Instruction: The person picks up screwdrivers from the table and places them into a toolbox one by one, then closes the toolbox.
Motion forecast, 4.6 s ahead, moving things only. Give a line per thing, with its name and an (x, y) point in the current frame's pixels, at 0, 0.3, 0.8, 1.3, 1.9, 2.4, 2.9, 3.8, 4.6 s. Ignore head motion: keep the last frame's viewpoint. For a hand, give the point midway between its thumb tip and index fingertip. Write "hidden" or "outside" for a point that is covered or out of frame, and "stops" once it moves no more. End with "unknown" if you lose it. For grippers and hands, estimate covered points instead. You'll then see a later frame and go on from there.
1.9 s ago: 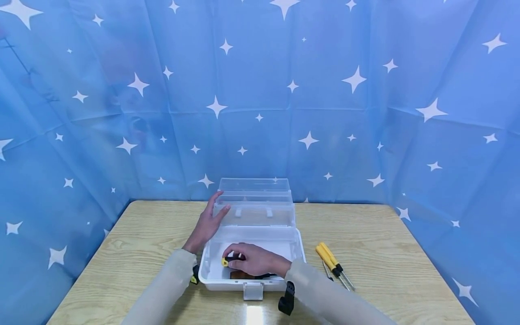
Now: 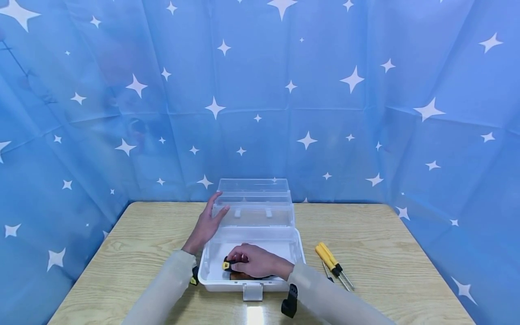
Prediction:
black screwdriver with yellow end cap: (231, 265) (232, 266) (234, 269) (235, 269) (237, 269) (239, 269) stops
right hand: (236, 265) (238, 266) (240, 268) (245, 271) (254, 275) (261, 274) (271, 267) (301, 244) (329, 230)

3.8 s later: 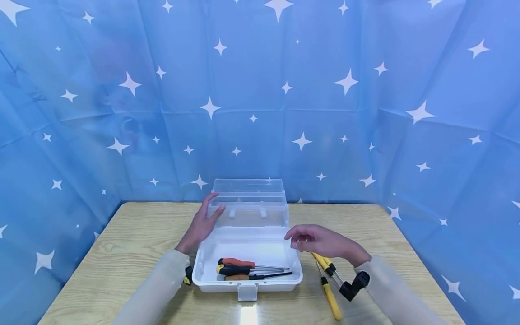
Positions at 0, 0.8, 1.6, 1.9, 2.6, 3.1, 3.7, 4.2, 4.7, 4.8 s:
small yellow screwdriver: (329, 262) (329, 262) (329, 262) (329, 262) (329, 256) (333, 257) (336, 258) stops
right hand: (296, 244) (323, 230) (330, 236) (329, 238) (326, 245) (327, 245) (328, 244) stops

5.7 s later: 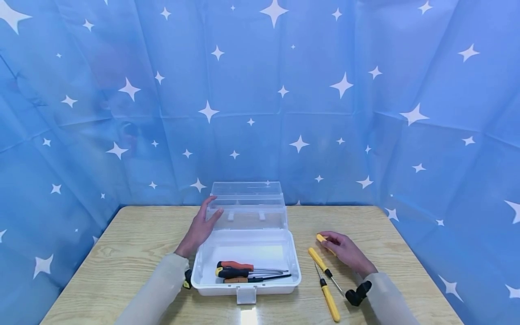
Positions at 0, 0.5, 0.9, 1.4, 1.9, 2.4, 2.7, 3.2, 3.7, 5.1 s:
small yellow screwdriver: (334, 253) (334, 252) (335, 251) (335, 248) (333, 240) (330, 230) (327, 226) (321, 220) (309, 211) (276, 197)
right hand: (327, 239) (327, 238) (327, 238) (328, 235) (326, 226) (326, 218) (324, 215) (315, 209) (303, 201) (271, 192)

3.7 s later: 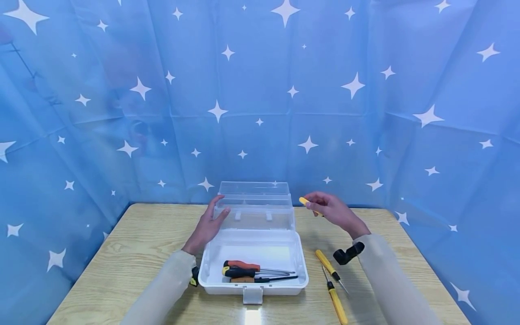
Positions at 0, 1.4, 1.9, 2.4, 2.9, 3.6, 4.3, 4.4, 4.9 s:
small yellow screwdriver: (317, 213) (283, 198) (276, 196) (268, 196) (259, 199) (252, 202) (251, 205) stops
right hand: (311, 203) (279, 193) (272, 193) (265, 195) (257, 198) (252, 202) (251, 206) stops

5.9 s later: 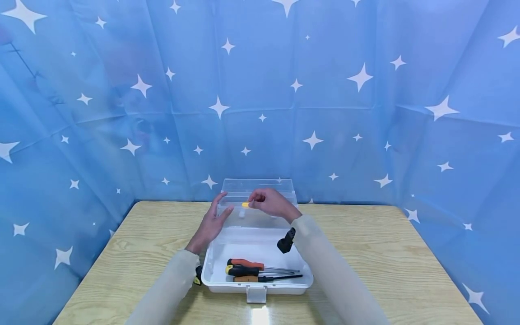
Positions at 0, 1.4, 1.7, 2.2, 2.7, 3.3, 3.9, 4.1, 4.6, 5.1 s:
right hand: (255, 205) (256, 202) (259, 198) (259, 197) (265, 199) (278, 198) (295, 196) (302, 196) (315, 200) (325, 209)

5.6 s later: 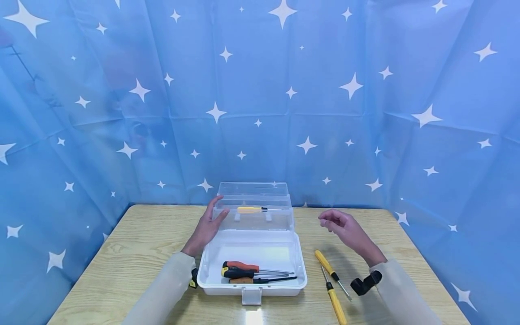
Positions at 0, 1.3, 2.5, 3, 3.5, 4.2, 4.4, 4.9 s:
right hand: (327, 221) (330, 249) (328, 258) (327, 259) (327, 260) (328, 257) stops

